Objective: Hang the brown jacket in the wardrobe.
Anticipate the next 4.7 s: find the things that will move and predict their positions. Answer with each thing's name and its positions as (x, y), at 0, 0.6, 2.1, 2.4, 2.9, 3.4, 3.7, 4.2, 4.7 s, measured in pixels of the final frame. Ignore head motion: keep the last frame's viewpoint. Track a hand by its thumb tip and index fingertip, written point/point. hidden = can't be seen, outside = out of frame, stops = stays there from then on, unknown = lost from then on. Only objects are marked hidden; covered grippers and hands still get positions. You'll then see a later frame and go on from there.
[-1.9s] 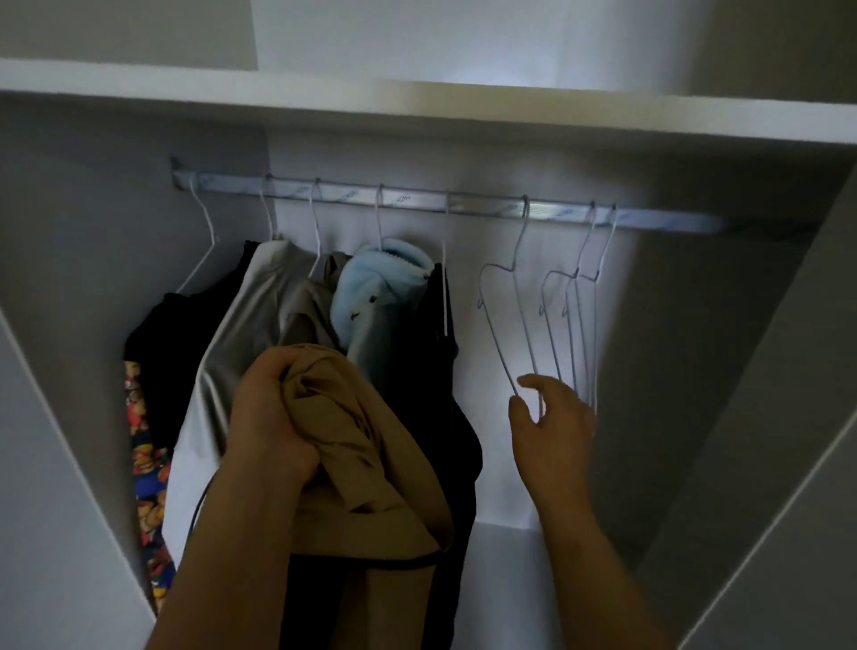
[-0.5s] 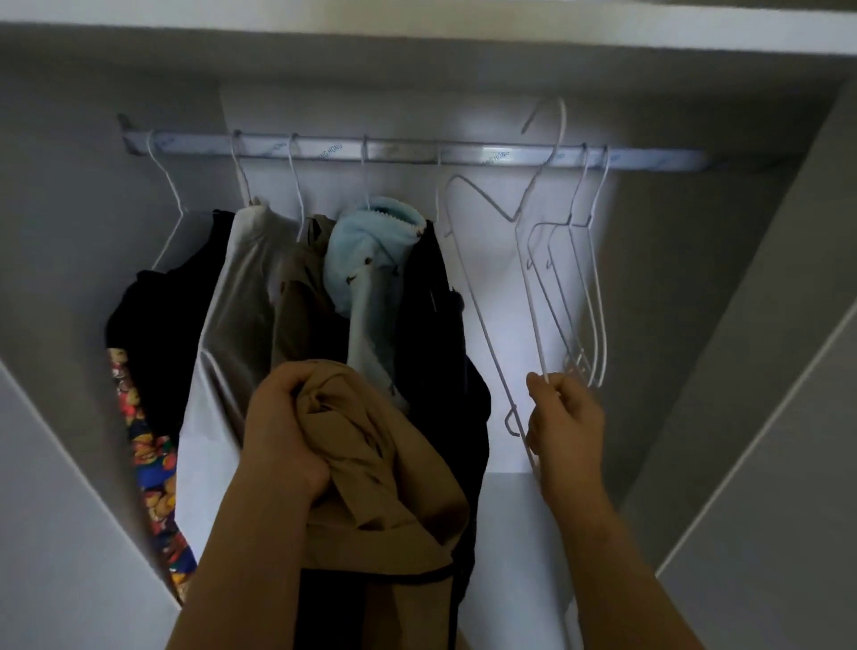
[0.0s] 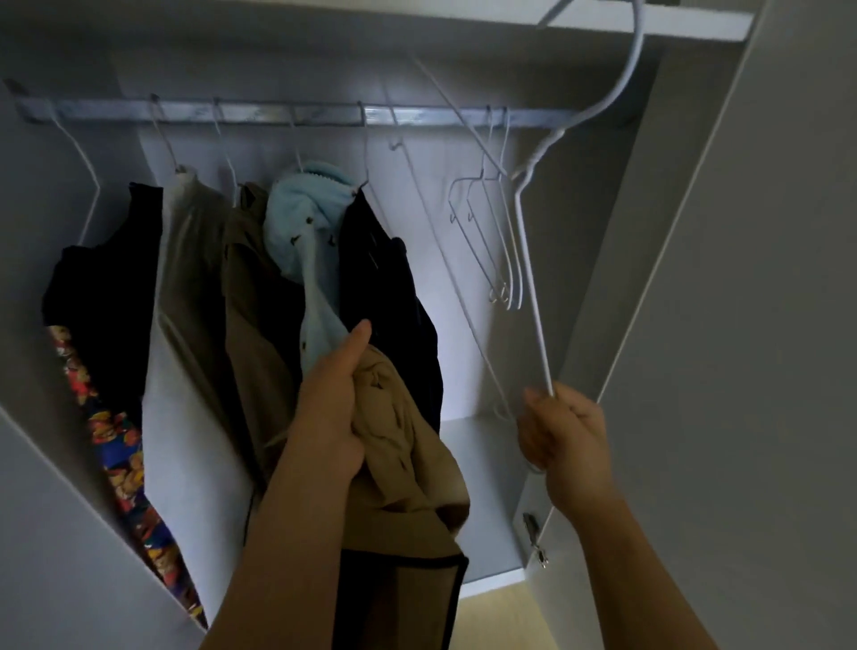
brown jacket with black sleeves: (399, 503) (434, 534) (432, 553) (439, 557) (393, 528) (326, 550) (306, 539) (318, 559) (363, 550)
white wire hanger: (489, 255) (441, 307) (542, 477) (528, 452) (463, 372) (428, 386) (392, 391) (303, 470) (320, 419)
left hand: (372, 324)/(388, 343) (423, 340)/(418, 382) (437, 374)/(445, 364) (474, 391)/(454, 351) (349, 338)/(342, 322) (290, 346)/(288, 327) (246, 362)/(246, 338) (173, 441)/(179, 446) (254, 408)/(241, 415)
right hand: (524, 395)/(554, 437) (507, 389)/(506, 380) (480, 389)/(485, 439) (503, 359)/(503, 412) (512, 445)/(504, 458) (436, 523)/(434, 472) (450, 492)/(443, 500) (498, 414)/(491, 424) (450, 406)/(437, 418)

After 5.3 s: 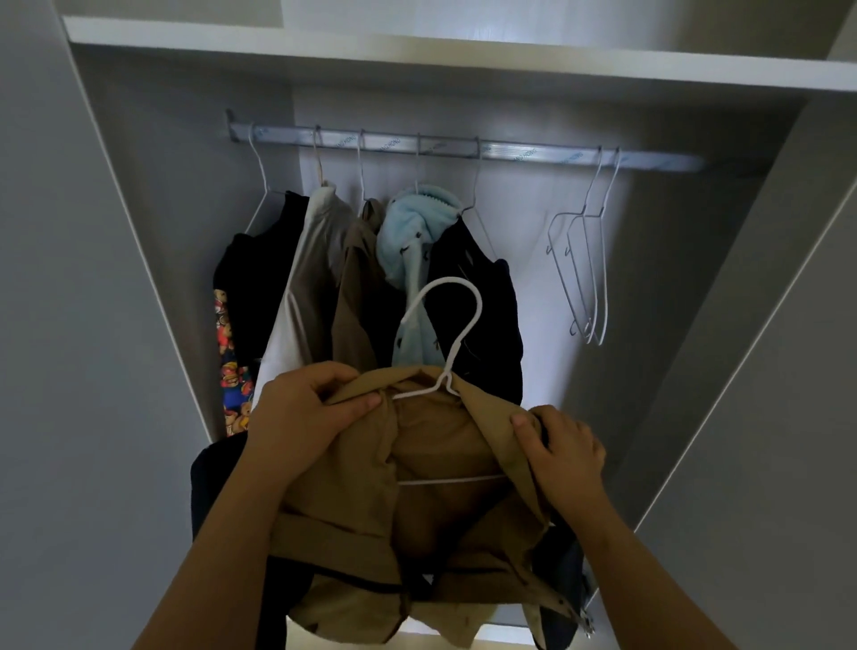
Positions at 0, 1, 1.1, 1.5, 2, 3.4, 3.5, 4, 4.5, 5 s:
brown jacket with black sleeves: (408, 509) (465, 537) (472, 535) (517, 558) (587, 623) (523, 406) (517, 390) (524, 296) (517, 319) (488, 360)
white wire hanger: (442, 395) (500, 367) (510, 374) (591, 407) (753, 504) (562, 294) (553, 277) (541, 161) (521, 172) (518, 173)
black garment on a hanger: (479, 322) (479, 322) (479, 322) (479, 322) (479, 322) (449, 280) (442, 281) (452, 320) (453, 339) (447, 349)
left hand: (374, 395)/(374, 381) (478, 440)/(494, 422) (450, 394)/(447, 374) (527, 415)/(505, 419) (645, 495)/(633, 493) (507, 284)/(495, 293) (481, 264)/(466, 284) (475, 220)/(477, 210) (475, 235)/(478, 215) (466, 271)/(464, 247)
right hand: (513, 410)/(515, 423) (550, 417)/(555, 454) (558, 424)/(571, 463) (620, 428)/(603, 438) (677, 488)/(699, 537) (549, 325)/(547, 330) (544, 310)/(541, 310) (538, 195)/(531, 189) (517, 214)/(520, 212) (499, 281)/(508, 250)

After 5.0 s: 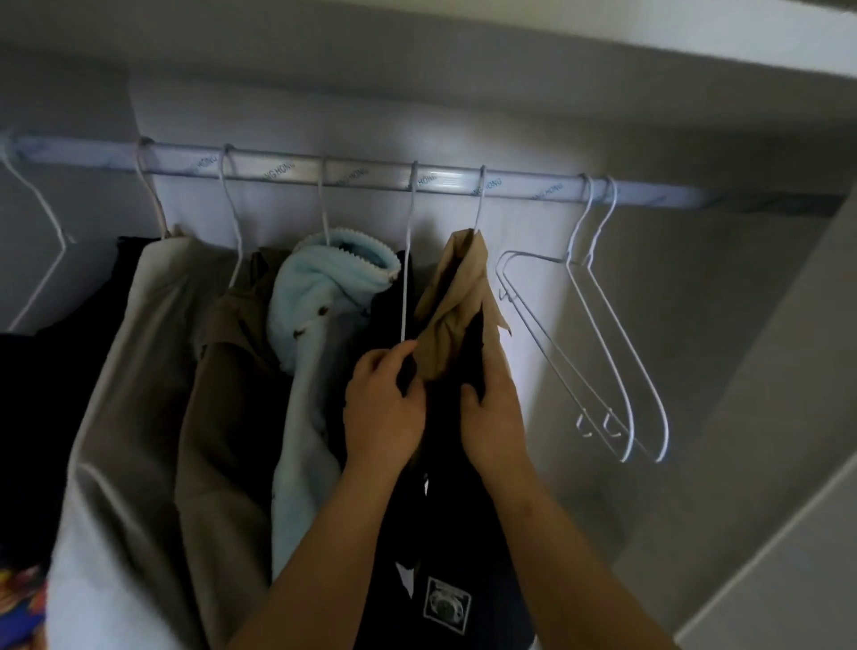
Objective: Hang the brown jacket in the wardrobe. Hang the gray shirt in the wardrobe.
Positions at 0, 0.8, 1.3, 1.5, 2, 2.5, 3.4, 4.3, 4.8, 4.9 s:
brown jacket with black sleeves: (453, 469) (469, 540) (469, 540) (469, 540) hidden hidden hidden hidden hidden hidden
left hand: (416, 369)/(409, 328) outside unknown
right hand: (468, 382)/(475, 331) outside unknown

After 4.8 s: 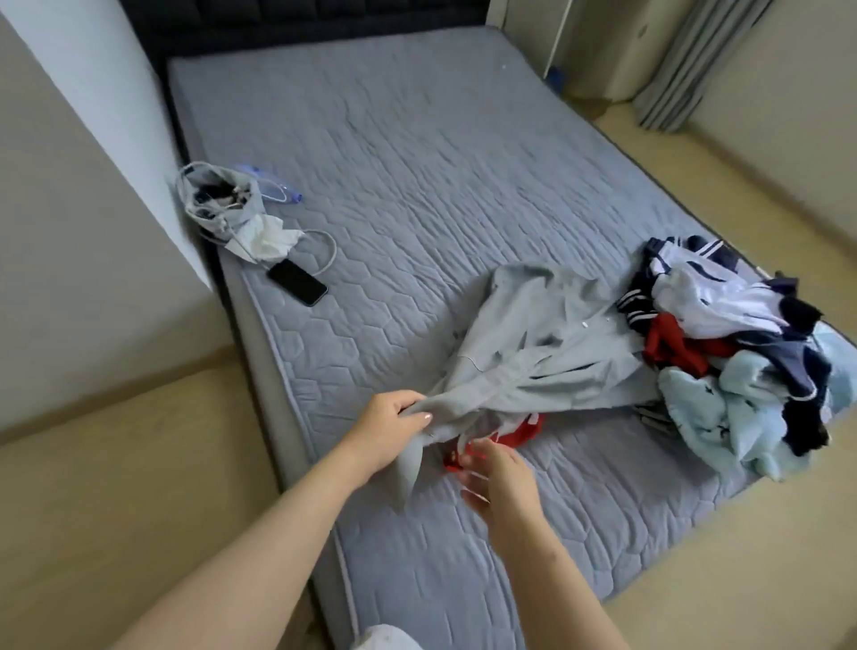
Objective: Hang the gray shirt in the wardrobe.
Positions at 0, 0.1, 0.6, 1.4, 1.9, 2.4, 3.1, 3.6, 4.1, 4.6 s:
gray button shirt: (536, 355) (520, 371) (512, 403) (516, 408) (489, 354) (394, 302) (371, 462) (311, 565) outside outside
left hand: (426, 416)/(437, 411) (380, 435)/(394, 431) (309, 459)/(327, 476) (488, 508)/(523, 489) (482, 166)/(496, 155) unknown
right hand: (474, 445)/(467, 447) (455, 445)/(443, 448) (374, 460)/(361, 456) (544, 500)/(523, 513) (564, 269)/(561, 282) unknown

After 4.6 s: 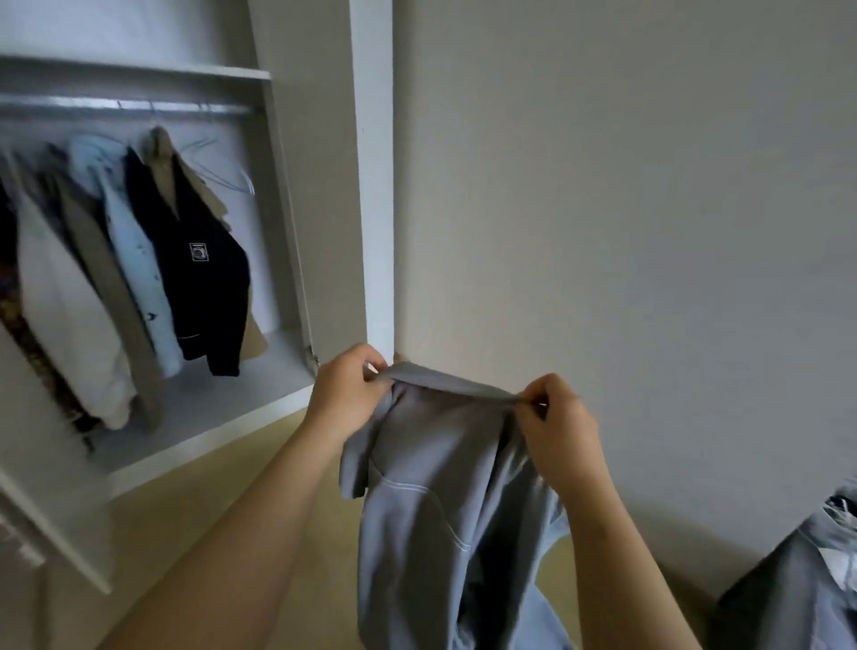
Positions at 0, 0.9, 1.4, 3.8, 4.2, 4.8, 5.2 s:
gray button shirt: (449, 509) (261, 349) (258, 312) hidden hidden (198, 206) (188, 211)
white wire hanger: (208, 163) (208, 163) (208, 163) (209, 148) (208, 149) (202, 142) (201, 150)
left hand: (387, 373)/(387, 369) (239, 268)/(239, 274) (210, 275)/(211, 275) unknown
right hand: (523, 402)/(522, 399) (261, 291)/(265, 276) (254, 253)/(252, 256) (232, 160)/(234, 162) (220, 152)/(218, 158) (223, 166)/(220, 167) (229, 188)/(234, 189)

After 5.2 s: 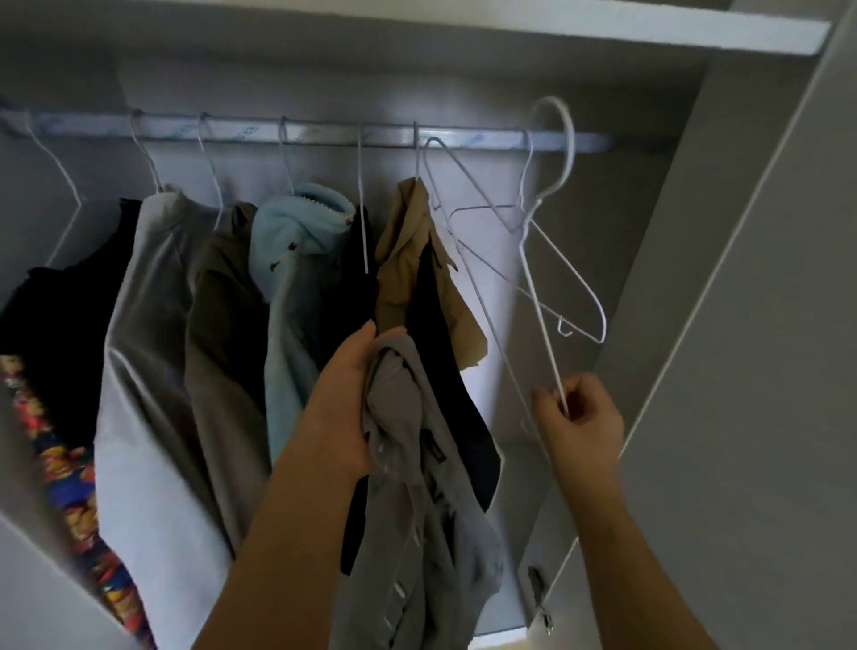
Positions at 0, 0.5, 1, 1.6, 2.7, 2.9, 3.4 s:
gray button shirt: (412, 509) outside outside outside outside outside outside
white wire hanger: (506, 295) (413, 512) outside outside outside (599, 649) (564, 540)
left hand: (374, 325)/(418, 336) (342, 362)/(395, 364) (453, 465)/(476, 511) (247, 446)/(270, 445) (449, 538)/(470, 473) (413, 477)/(421, 418) (306, 402)/(313, 383)
right hand: (537, 389)/(557, 412) (553, 563)/outside (508, 565)/(509, 563) (628, 534)/(667, 584) (555, 500)/(559, 568) (615, 523)/(629, 541) (437, 594)/(420, 575)

